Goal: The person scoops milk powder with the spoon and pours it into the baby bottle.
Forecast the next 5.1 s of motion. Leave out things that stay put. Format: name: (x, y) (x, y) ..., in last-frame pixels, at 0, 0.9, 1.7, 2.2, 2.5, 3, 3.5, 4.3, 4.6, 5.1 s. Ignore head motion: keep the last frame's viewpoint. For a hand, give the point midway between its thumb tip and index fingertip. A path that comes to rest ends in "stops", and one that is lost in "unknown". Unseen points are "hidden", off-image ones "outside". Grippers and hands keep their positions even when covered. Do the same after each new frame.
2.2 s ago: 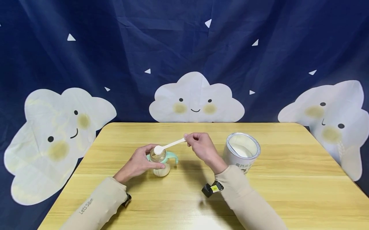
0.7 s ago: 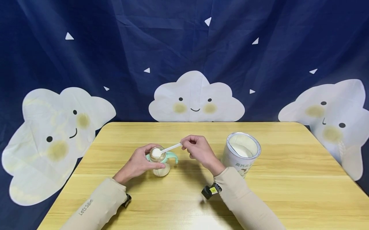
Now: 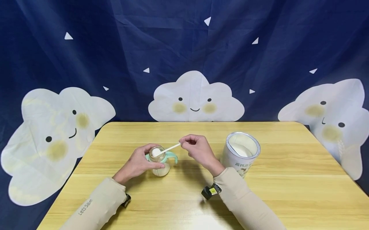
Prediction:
white plastic measuring spoon: (168, 149) (168, 149) (176, 141) (186, 139) (189, 138) (197, 137) (207, 137) (223, 135) (228, 134) (238, 136)
left hand: (162, 157) (162, 158) (164, 149) (171, 148) (174, 147) (180, 147) (186, 146) (199, 147) (205, 148) (212, 149)
right hand: (180, 144) (181, 144) (191, 135) (200, 132) (204, 131) (213, 130) (223, 131) (240, 128) (246, 128) (255, 131)

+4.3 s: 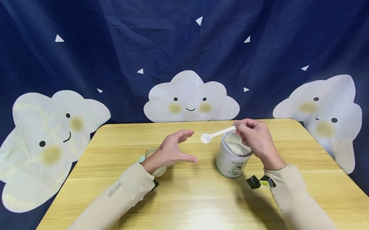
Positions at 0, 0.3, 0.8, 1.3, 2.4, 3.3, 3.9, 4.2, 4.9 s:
white plastic measuring spoon: (217, 134) (223, 133) (232, 134) (241, 135) (246, 141) (239, 141) (238, 146) (241, 145) (247, 139)
left hand: (195, 146) (200, 148) (208, 149) (215, 150) (228, 149) (231, 148) stops
right hand: (234, 126) (240, 127) (249, 129) (258, 130) (259, 135) (244, 134) (235, 143) (246, 141) (262, 134)

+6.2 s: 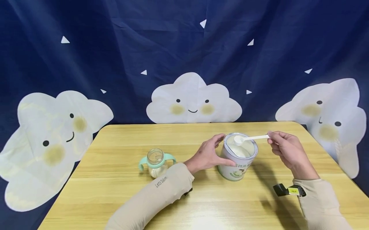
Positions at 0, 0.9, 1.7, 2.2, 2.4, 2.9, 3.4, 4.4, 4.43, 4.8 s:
white plastic measuring spoon: (251, 138) (248, 137) (242, 135) (239, 134) (238, 134) (232, 134) (228, 134) (212, 134) (211, 134) (204, 135)
left hand: (230, 149) (217, 148) (207, 148) (199, 147) (196, 145) (188, 145) (180, 144) (163, 149) (162, 149) (159, 154)
right hand: (268, 136) (265, 133) (259, 132) (256, 131) (254, 131) (249, 129) (244, 130) (228, 130) (227, 130) (220, 130)

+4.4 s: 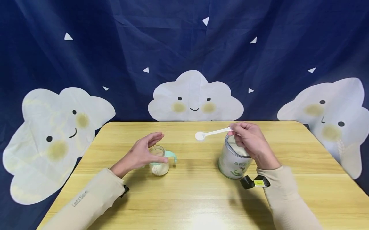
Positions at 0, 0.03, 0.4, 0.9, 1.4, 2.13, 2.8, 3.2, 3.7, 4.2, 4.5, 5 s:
white plastic measuring spoon: (213, 132) (212, 132) (205, 133) (193, 137) (180, 142) (171, 145) (169, 147) (168, 149) (167, 151) (172, 145) (177, 142) (186, 137)
left hand: (164, 146) (163, 147) (160, 151) (159, 155) (160, 157) (160, 160) (161, 160) (161, 160) (161, 160) (161, 153) (163, 149) (167, 145)
right hand: (229, 128) (228, 128) (221, 128) (208, 131) (195, 137) (184, 141) (180, 145) (180, 148) (180, 150) (186, 142) (191, 138) (201, 134)

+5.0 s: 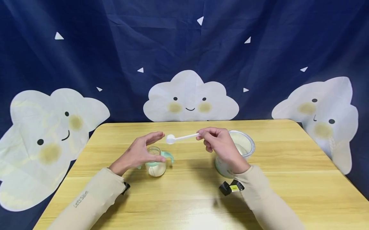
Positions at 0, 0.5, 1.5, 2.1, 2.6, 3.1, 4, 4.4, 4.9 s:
white plastic measuring spoon: (182, 137) (194, 135) (220, 132) (232, 134) (241, 136) (246, 137) (242, 143) (238, 141) (234, 143)
left hand: (163, 146) (172, 145) (191, 143) (202, 145) (213, 148) (222, 147) (233, 148) stops
right hand: (197, 134) (209, 131) (236, 127) (248, 130) (259, 130) (261, 130) (253, 136) (244, 134) (230, 138)

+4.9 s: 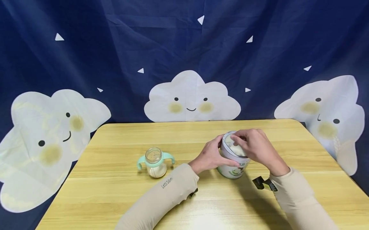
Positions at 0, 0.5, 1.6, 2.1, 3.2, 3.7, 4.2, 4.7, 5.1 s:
white plastic measuring spoon: (236, 144) (245, 145) (249, 141) (250, 139) (249, 136) (246, 135) (242, 134) (235, 134) (229, 134)
left hand: (235, 150) (235, 151) (234, 151) (235, 150) (224, 146) (218, 145) (210, 144) (205, 143) (200, 142)
right hand: (232, 139) (250, 138) (265, 137) (266, 135) (266, 133) (262, 131) (258, 130) (251, 129) (245, 129)

